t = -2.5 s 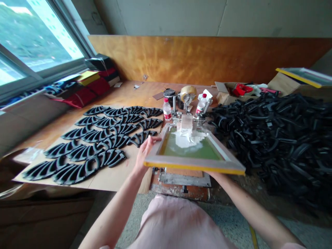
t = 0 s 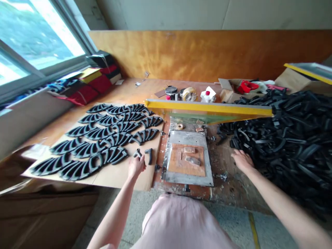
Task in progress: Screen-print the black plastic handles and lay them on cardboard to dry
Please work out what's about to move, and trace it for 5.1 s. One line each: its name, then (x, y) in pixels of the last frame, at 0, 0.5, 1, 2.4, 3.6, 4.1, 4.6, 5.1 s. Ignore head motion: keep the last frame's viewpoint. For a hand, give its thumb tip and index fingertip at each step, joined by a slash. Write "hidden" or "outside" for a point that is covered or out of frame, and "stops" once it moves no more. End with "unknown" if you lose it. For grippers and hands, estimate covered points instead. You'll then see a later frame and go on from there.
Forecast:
yellow-edged printing screen: (202, 113) (202, 113) (190, 154) (190, 156) (205, 113) (205, 113) (191, 155) (187, 155)
wooden squeegee: (189, 131) (189, 131) (189, 131) (189, 131) (189, 131) (189, 131) (189, 131) (185, 147)
black plastic handle: hidden (189, 155) hidden hidden hidden hidden (137, 161) (137, 161)
black plastic handle: hidden hidden hidden hidden (234, 145) (187, 157) hidden hidden
left hand: (146, 155)/(147, 161) (153, 137)/(153, 141) (157, 147)/(163, 146) (162, 151)/(163, 148) unknown
right hand: (235, 157)/(228, 156) (195, 155)/(189, 152) unknown

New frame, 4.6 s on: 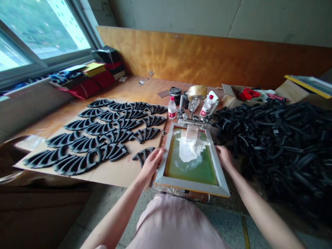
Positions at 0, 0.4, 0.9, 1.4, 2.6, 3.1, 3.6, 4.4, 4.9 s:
yellow-edged printing screen: (191, 156) (188, 156) (188, 156) (195, 151) (213, 116) (213, 116) (193, 156) (188, 157) (189, 157)
wooden squeegee: (192, 133) (188, 148) (189, 162) (199, 129) (199, 129) (199, 129) (199, 129) (194, 154) (197, 136)
black plastic handle: hidden hidden hidden hidden (130, 166) (139, 163) stops
black plastic handle: hidden hidden hidden hidden (222, 146) (189, 156) hidden hidden hidden
left hand: (163, 151)/(166, 149) (166, 159)/(165, 155) (166, 159)/(166, 156) (164, 141)/(166, 141) (135, 161)/(137, 168) (153, 134)/(154, 138) (162, 147)/(166, 147) (167, 159)/(165, 155) (166, 154)/(165, 149)
right hand: (213, 147)/(209, 145) (189, 153)/(188, 152) (191, 162)/(186, 161) (211, 126)/(213, 118) (219, 145)/(220, 146) (197, 160)/(189, 154) unknown

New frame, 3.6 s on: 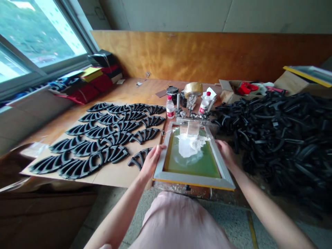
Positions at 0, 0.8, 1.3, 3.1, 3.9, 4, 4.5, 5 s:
yellow-edged printing screen: (192, 154) (188, 154) (188, 154) (213, 112) stops
wooden squeegee: (193, 129) (190, 151) (191, 133) hidden hidden hidden hidden hidden
black plastic handle: (140, 158) (140, 158) (140, 158) (140, 158) (144, 148) stops
black plastic handle: (134, 163) (134, 163) (134, 163) (133, 161) (141, 149) stops
black plastic handle: hidden hidden hidden (127, 167) (135, 151) (135, 150) (132, 150) (132, 149)
black plastic handle: hidden hidden hidden (233, 144) (187, 153) stops
left hand: (160, 146)/(165, 146) (167, 158)/(166, 154) (165, 153)/(165, 148) (150, 165)/(143, 161) (153, 161)/(150, 153) (153, 161)/(151, 153) (148, 161)/(146, 153) (149, 160)/(146, 153)

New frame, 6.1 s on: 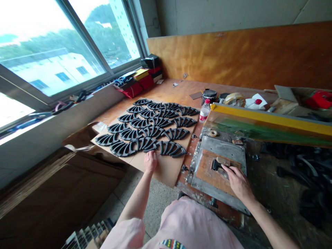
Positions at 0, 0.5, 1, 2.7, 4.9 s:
yellow-edged printing screen: (265, 125) (265, 125) (228, 165) (256, 123) (253, 123)
black plastic handle: (218, 165) (215, 168) hidden (224, 167) (177, 170)
left hand: (154, 154)/(155, 153) (181, 133)/(183, 129) (198, 150)/(200, 150) (205, 116)/(210, 118) (176, 157)/(171, 164)
right hand: (230, 174)/(222, 166) (212, 173)/(210, 160) (261, 161)/(258, 158) (230, 167)/(235, 169) (225, 167)/(233, 175)

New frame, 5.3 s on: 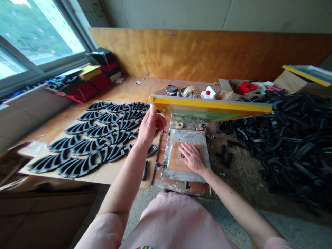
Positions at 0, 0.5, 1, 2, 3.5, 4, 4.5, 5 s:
yellow-edged printing screen: (205, 111) (189, 154) (188, 152) (193, 145) (206, 110) (196, 143) (188, 152) (188, 152)
wooden squeegee: hidden (188, 133) (188, 150) (190, 121) (190, 121) (190, 121) (187, 144) (186, 158)
black plastic handle: (185, 154) hidden hidden hidden (138, 172) stops
left hand: (154, 107)/(164, 114) (165, 158)/(165, 153) (166, 162)/(165, 157) (155, 141)/(164, 143) (150, 147)/(148, 148) (154, 134)/(164, 135) (167, 160)/(165, 154) (167, 160)/(165, 155)
right hand: (182, 159)/(179, 149) (211, 136)/(209, 132) (191, 152)/(190, 154) (209, 119)/(211, 112) (189, 153)/(188, 152) (204, 147)/(201, 145) (187, 149)/(186, 148) (191, 158)/(186, 159)

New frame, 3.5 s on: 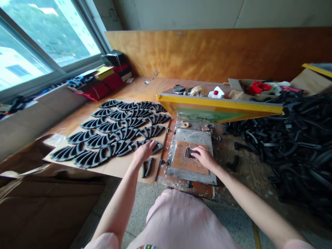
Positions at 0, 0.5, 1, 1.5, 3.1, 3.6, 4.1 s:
yellow-edged printing screen: (213, 110) (201, 143) (192, 152) (193, 152) (216, 110) (216, 110) (197, 149)
wooden squeegee: (195, 120) (195, 120) (191, 143) (190, 156) hidden hidden (194, 124)
black plastic handle: (192, 152) hidden hidden hidden (131, 169) (138, 167) (138, 167)
black plastic handle: (234, 163) (234, 163) (234, 163) (234, 163) (233, 168) (190, 153) hidden
left hand: (156, 144)/(154, 145) (160, 131)/(169, 133) (171, 158)/(169, 152) (171, 158)/(170, 153) (139, 167)/(140, 175) (155, 134)/(156, 137) (163, 139)/(170, 141)
right hand: (193, 153)/(192, 151) (209, 147)/(206, 145) (192, 148)/(190, 148) (195, 157)/(190, 158) (237, 164)/(231, 162) (192, 154)/(189, 152) unknown

